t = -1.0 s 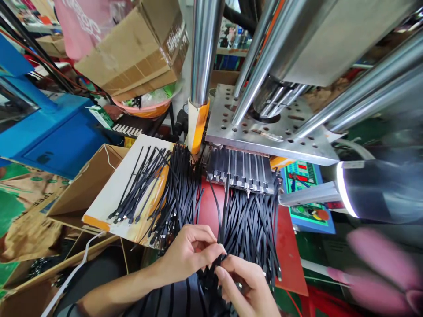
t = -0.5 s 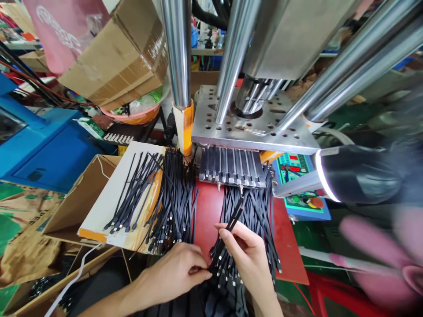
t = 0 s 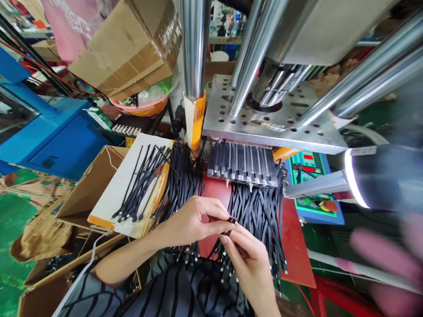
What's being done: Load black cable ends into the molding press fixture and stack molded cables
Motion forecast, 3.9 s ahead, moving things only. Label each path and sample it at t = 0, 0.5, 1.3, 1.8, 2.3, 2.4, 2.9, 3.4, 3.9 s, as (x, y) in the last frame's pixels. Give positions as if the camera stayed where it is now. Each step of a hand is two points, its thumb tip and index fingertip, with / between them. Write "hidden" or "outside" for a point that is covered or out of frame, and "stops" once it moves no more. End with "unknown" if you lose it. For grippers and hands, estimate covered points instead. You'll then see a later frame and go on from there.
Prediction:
pair of flat black cables: (225, 236) (226, 178) (233, 160) (236, 157) (233, 158) stops
pair of flat black cables: hidden hidden hidden hidden hidden hidden hidden (226, 229) (241, 243)
left hand: (238, 227)/(233, 233) (235, 160)/(228, 169) (230, 182)/(235, 173) (240, 188)/(238, 166) (238, 145)/(237, 142) (232, 152)/(233, 147) (196, 197)/(191, 199) (230, 231)/(226, 246) (225, 278)/(211, 285)
right hand: (224, 236)/(225, 251) (227, 227)/(240, 243) (233, 149)/(235, 153) (248, 168)/(237, 159) (245, 139)/(237, 132) (246, 152)/(240, 142) (250, 223)/(250, 231) (236, 264)/(243, 280) (239, 233)/(233, 242)

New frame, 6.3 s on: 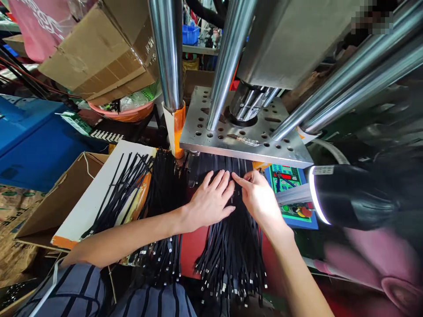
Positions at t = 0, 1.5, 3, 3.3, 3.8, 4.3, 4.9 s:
pair of flat black cables: hidden (210, 256) (215, 247) (215, 227) (245, 176) (246, 176) (247, 170)
left hand: (233, 204)/(233, 179) (213, 267)/(211, 280) (232, 247)/(222, 244) (234, 207)/(229, 211) (238, 169)/(236, 161) (238, 197)/(242, 189) (249, 211)/(248, 185)
right hand: (243, 178)/(232, 172) (216, 294)/outside (212, 247)/(215, 265) (199, 254)/(204, 271) (249, 177)/(264, 190) (244, 167)/(243, 168) (258, 186)/(244, 178)

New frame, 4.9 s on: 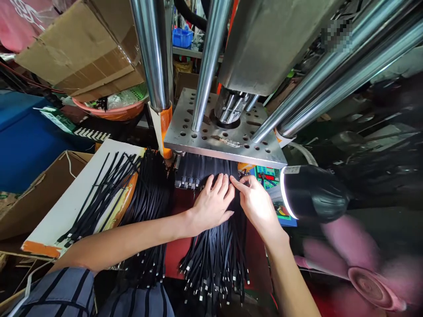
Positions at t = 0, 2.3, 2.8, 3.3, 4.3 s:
single flat black cable: hidden hidden hidden (166, 238) (167, 213)
left hand: (232, 209)/(232, 184) (140, 259)/(149, 251) (135, 307)/(139, 316) outside (131, 209)/(133, 214)

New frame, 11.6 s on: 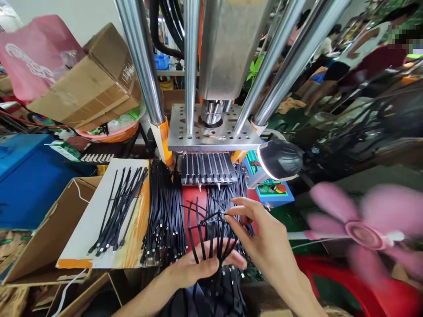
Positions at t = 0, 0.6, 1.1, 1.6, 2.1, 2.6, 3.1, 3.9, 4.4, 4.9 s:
bunch of molded black cables: (211, 242) (208, 263) (169, 239) (122, 205) stops
pair of flat black cables: hidden hidden hidden hidden hidden (170, 243) (198, 221) (197, 221) (198, 223) (192, 216)
left hand: (218, 260)/(238, 258) (220, 282)/(231, 304) (165, 267)/(173, 277) (109, 236)/(101, 225) (157, 232)/(161, 240) (175, 242)/(179, 250) (197, 227)/(200, 243) (201, 206)/(204, 210) (202, 212)/(204, 215) (202, 196)/(198, 200)
right hand: (226, 216)/(227, 204) (293, 281)/(289, 285) (161, 228)/(161, 233) (146, 204)/(150, 201) (173, 230)/(175, 233) (175, 267)/(179, 276) (201, 238)/(210, 252) (198, 233)/(198, 243) (200, 226)/(195, 226) (189, 233)/(197, 245)

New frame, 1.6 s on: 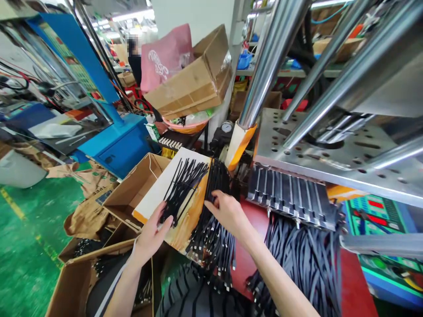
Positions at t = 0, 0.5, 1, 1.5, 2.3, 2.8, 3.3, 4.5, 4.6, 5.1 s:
pair of flat black cables: hidden hidden (226, 259) (265, 255) (278, 261) (286, 268) (273, 252) (261, 184) (263, 183) (265, 183)
left hand: (171, 215)/(165, 201) (213, 238)/(211, 246) (231, 261)/(229, 270) (263, 262)/(257, 279) (290, 247)/(285, 251) (297, 258)/(294, 261) (297, 236)/(286, 237) (253, 203)/(259, 196) (254, 207)/(261, 197) (263, 211)/(266, 190)
right hand: (206, 203)/(210, 201) (223, 241)/(223, 246) (225, 287)/(227, 300) (263, 276)/(270, 300) (266, 271)/(262, 282) (273, 266)/(269, 264) (251, 262)/(259, 282) (264, 179)/(262, 180) (264, 179)/(262, 178) (279, 195)/(265, 183)

